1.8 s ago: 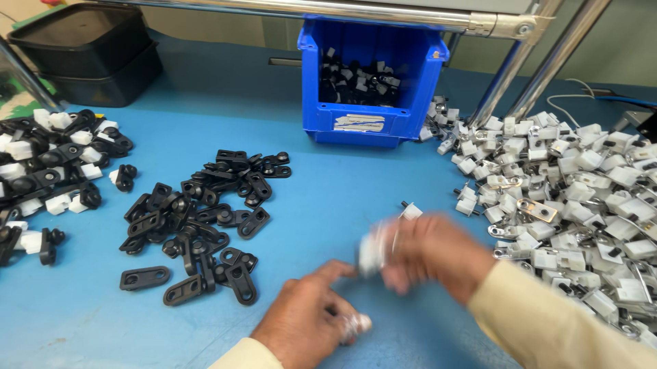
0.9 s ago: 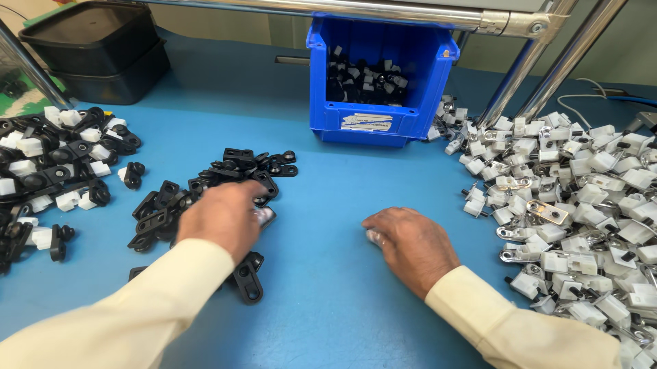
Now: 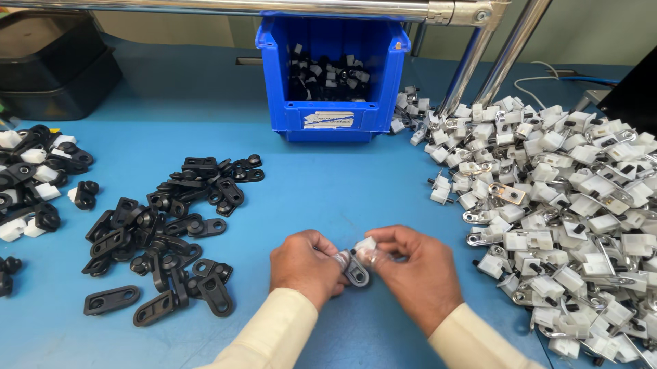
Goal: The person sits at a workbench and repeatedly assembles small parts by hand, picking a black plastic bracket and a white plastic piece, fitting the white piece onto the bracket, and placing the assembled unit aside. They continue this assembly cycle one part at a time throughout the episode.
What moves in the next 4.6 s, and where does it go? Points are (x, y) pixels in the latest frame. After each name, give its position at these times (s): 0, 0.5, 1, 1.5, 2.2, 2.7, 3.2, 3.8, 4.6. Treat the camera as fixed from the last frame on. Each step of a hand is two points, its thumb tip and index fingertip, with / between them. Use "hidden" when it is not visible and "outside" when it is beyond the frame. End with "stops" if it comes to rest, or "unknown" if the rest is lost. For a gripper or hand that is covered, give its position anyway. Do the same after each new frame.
black plastic bracket: (354, 271) (351, 279) (349, 273) (347, 268) (346, 276) (351, 278) (343, 273) (346, 274) (337, 275)
white plastic piece with metal tab: (365, 249) (355, 261) (349, 270) (349, 257) (349, 255) (348, 257) (344, 256) (349, 259) (338, 271)
left hand: (344, 256)/(337, 260) (333, 271)/(329, 271) (334, 258)/(330, 271) (352, 271)/(332, 284) (334, 261)/(332, 277) (351, 270)/(330, 288) (323, 265)/(333, 273) (338, 277)/(338, 248) (341, 283)/(332, 256)
right hand: (366, 256)/(368, 239) (362, 272)/(360, 244) (358, 277)/(348, 258) (355, 259)/(346, 246) (350, 259)/(341, 243) (357, 256)/(341, 244) (353, 261)/(339, 240) (355, 262)/(350, 245) (345, 264)/(348, 269)

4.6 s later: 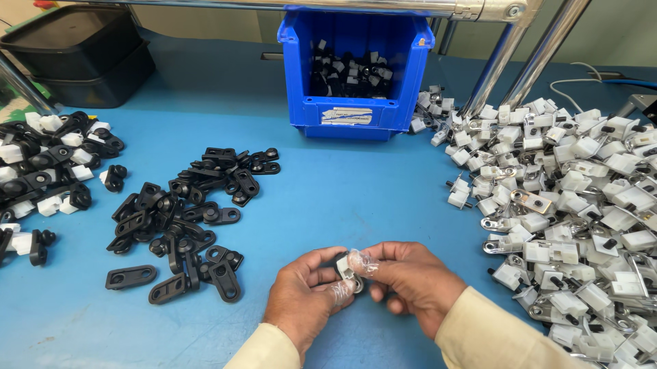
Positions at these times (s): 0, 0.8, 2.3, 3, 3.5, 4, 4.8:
black plastic bracket: (346, 273) (339, 265) (360, 270) (371, 253) (366, 252) (361, 252) (368, 258)
white plastic piece with metal tab: (347, 269) (348, 267) (357, 271) (370, 256) (365, 253) (359, 253) (367, 263)
left hand: (350, 281)/(343, 253) (361, 277)/(348, 257) (362, 275)/(351, 257) (363, 253)/(371, 264) (363, 250)/(364, 263) (360, 251)/(354, 263) (369, 260)/(362, 267)
right hand: (355, 262)/(358, 268) (371, 272)/(360, 259) (375, 260)/(374, 269) (381, 247)/(380, 264) (384, 250)/(375, 262) (375, 264)/(364, 264) (381, 222)/(372, 241)

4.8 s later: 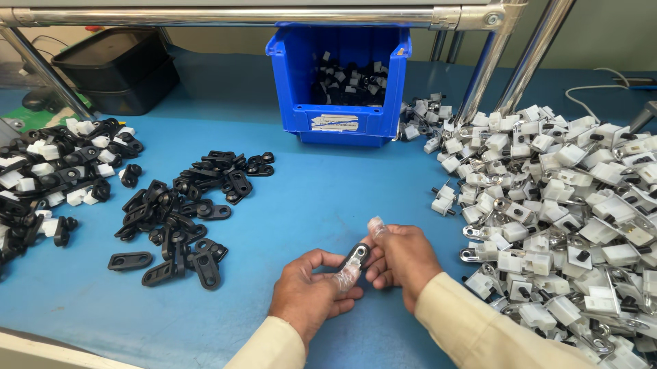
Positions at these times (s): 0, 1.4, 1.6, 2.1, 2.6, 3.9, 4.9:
black plastic bracket: (206, 271) (206, 271) (206, 271) (236, 261) (286, 275) (333, 277) hidden
white plastic piece with metal tab: (442, 202) (442, 202) (442, 202) (442, 202) (388, 228) (341, 260) (309, 261)
left hand: (354, 263)/(349, 270) (261, 238)/(260, 224) (225, 250)/(213, 209) (253, 284)/(254, 237) (303, 282)/(301, 239) (334, 266)/(325, 257) (322, 256)/(320, 270)
right hand: (372, 226)/(363, 245) (413, 148)/(415, 135) (445, 182)/(459, 163) (454, 207)/(452, 195) (405, 242)/(396, 216) (353, 270)/(360, 254) (327, 273)/(329, 253)

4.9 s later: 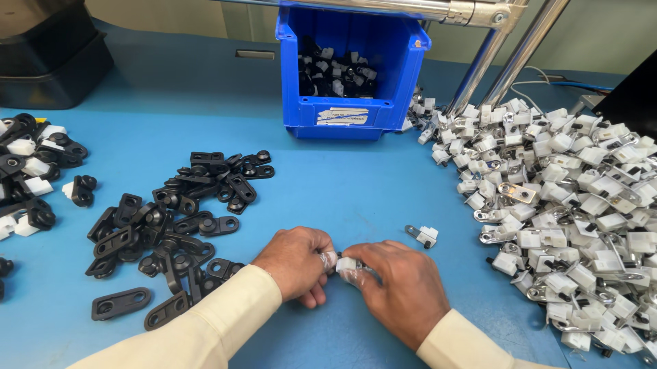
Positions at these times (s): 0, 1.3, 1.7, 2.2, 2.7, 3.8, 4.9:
black plastic bracket: hidden (344, 269) (343, 265) (342, 265) (343, 274) (330, 267) (337, 264)
white plastic piece with metal tab: (346, 265) (345, 250) (346, 250) (349, 257) (342, 270) (338, 268) (337, 263)
left hand: (332, 257)/(331, 271) (323, 258)/(332, 267) (345, 266)/(331, 248) (354, 284)/(334, 245) (351, 279)/(340, 251) (352, 271)/(336, 256) (343, 267)/(328, 254)
right hand: (348, 273)/(347, 253) (349, 254)/(339, 236) (350, 256)/(342, 235) (343, 255)/(346, 252) (346, 259)/(351, 267) (353, 265)/(350, 270) (355, 250)/(348, 268)

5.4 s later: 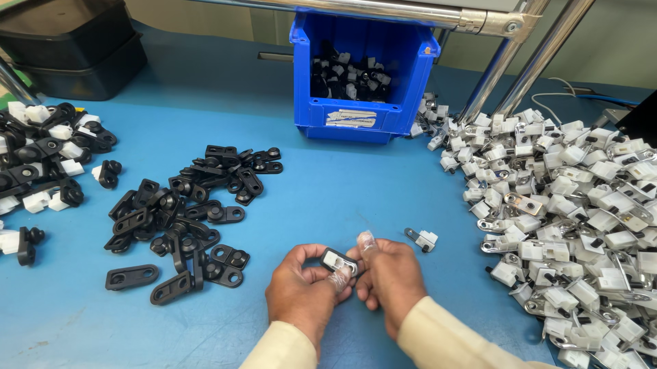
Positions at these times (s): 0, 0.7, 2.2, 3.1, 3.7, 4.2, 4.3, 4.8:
black plastic bracket: (339, 263) (332, 261) (357, 258) (352, 255) (358, 272) hidden hidden hidden
white plastic piece with metal tab: (338, 262) (335, 261) (358, 262) (351, 256) (360, 270) hidden hidden hidden
left hand: (346, 266)/(332, 254) (343, 268)/(330, 257) (360, 261)/(354, 267) (350, 251)/(346, 266) (361, 286)/(355, 276) (280, 251)/(275, 246) (248, 249)/(240, 239) (238, 264)/(239, 238)
right hand: (360, 237)/(349, 258) (356, 260)/(351, 266) (368, 235)/(364, 252) (371, 295)/(363, 261) (378, 267)/(371, 260) (422, 168)/(416, 157) (420, 200)/(418, 192) (416, 258)/(410, 231)

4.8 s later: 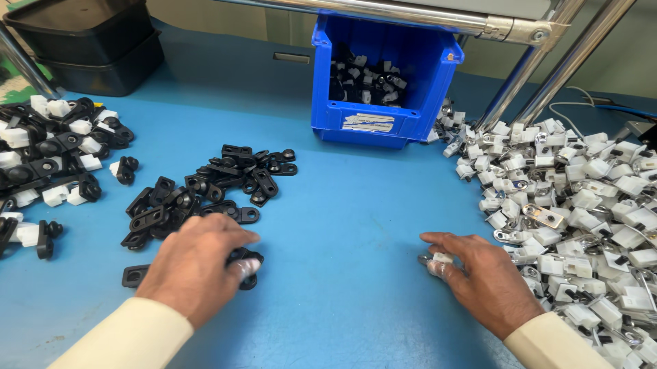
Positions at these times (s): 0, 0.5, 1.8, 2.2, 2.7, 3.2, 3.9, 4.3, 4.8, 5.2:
black plastic bracket: (246, 257) (328, 248) (346, 282) (364, 276) (371, 284) (360, 270) (373, 281) (369, 283) stops
white plastic piece with metal tab: (439, 260) (453, 266) (435, 268) (399, 259) (376, 266) (373, 271) (371, 262) (376, 263) (368, 270) (367, 268)
left hand: (249, 264)/(251, 239) (320, 231)/(332, 232) (344, 278)/(333, 269) (357, 269)/(346, 265) (356, 279)/(347, 284) (352, 266)/(352, 281) (364, 274)/(349, 279) (358, 276)/(347, 282) (349, 264)/(348, 282) (351, 261)/(349, 273)
right hand: (428, 266)/(422, 238) (447, 268)/(447, 254) (426, 272)/(440, 257) (396, 267)/(401, 252) (376, 275)/(381, 252) (374, 282)/(376, 260) (377, 269)/(370, 250) (375, 271)/(371, 258) (376, 276)/(367, 256) (375, 273)/(362, 256)

